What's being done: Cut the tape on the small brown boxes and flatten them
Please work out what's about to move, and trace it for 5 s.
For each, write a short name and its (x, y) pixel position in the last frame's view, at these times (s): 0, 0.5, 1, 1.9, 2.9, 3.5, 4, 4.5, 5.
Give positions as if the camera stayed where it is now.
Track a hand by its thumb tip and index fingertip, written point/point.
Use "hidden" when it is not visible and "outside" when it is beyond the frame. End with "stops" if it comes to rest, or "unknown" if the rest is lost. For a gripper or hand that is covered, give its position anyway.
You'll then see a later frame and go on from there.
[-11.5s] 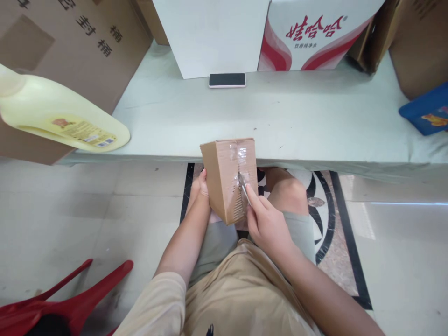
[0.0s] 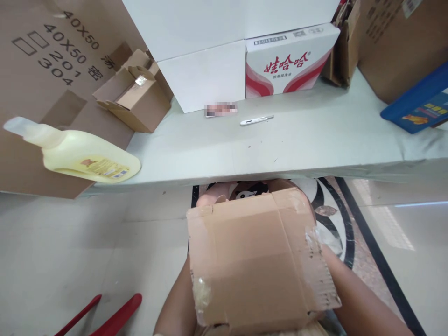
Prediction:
small brown cardboard box: hidden (272, 251) (255, 199) outside hidden hidden hidden hidden hidden
small brown cardboard box: (134, 97) (134, 97) (134, 97) (134, 97) (128, 93) (146, 129) (192, 152) (211, 153) (230, 149)

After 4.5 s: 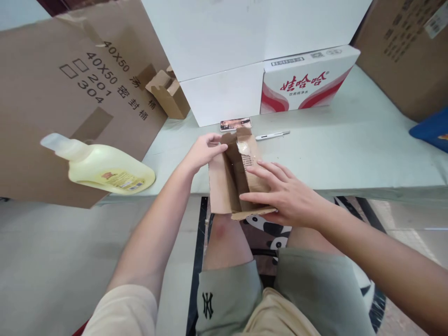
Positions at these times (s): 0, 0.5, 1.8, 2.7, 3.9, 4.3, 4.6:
small brown cardboard box: (237, 175) (258, 170) (260, 170) (274, 172) (268, 175) (269, 170) (264, 172)
left hand: (226, 147)/(225, 141) (228, 152)/(230, 139) (225, 160)/(234, 144) (242, 147)/(247, 141) (250, 168)/(251, 149) (255, 165)/(244, 133) (256, 163)/(250, 125)
right hand: (263, 209)/(243, 197) (280, 189)/(288, 182) (272, 197)/(258, 194) (271, 226)/(261, 222) (269, 197)/(270, 181) (279, 194)/(275, 180) (264, 206)/(269, 179)

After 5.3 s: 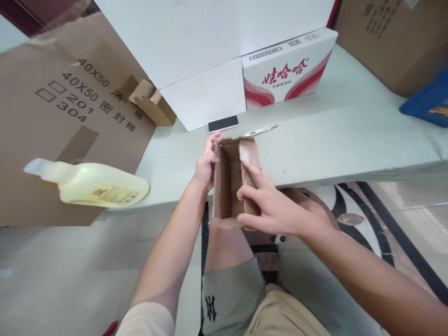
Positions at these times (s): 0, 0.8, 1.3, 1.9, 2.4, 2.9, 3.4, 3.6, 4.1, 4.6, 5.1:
small brown cardboard box: (235, 181) (240, 187) (225, 188) (206, 209) (210, 185) (214, 165) (212, 165) (212, 164) (213, 164) (209, 164) (209, 164)
white utility knife: (260, 131) (260, 131) (260, 131) (260, 131) (257, 128) (270, 176) (265, 212) (244, 200) (232, 187) (223, 184) (223, 178)
left hand: (218, 160)/(221, 133) (242, 165)/(237, 147) (203, 171)/(198, 155) (178, 193)/(195, 192) unknown
right hand: (237, 221)/(243, 205) (245, 222)/(239, 193) (246, 205)/(247, 183) (255, 200)/(245, 186) (252, 142)/(250, 132) (278, 185)/(277, 178) (276, 221)/(274, 236) (257, 202)/(248, 194) (249, 207)/(236, 187) (242, 204)/(230, 185) (239, 199)/(229, 179)

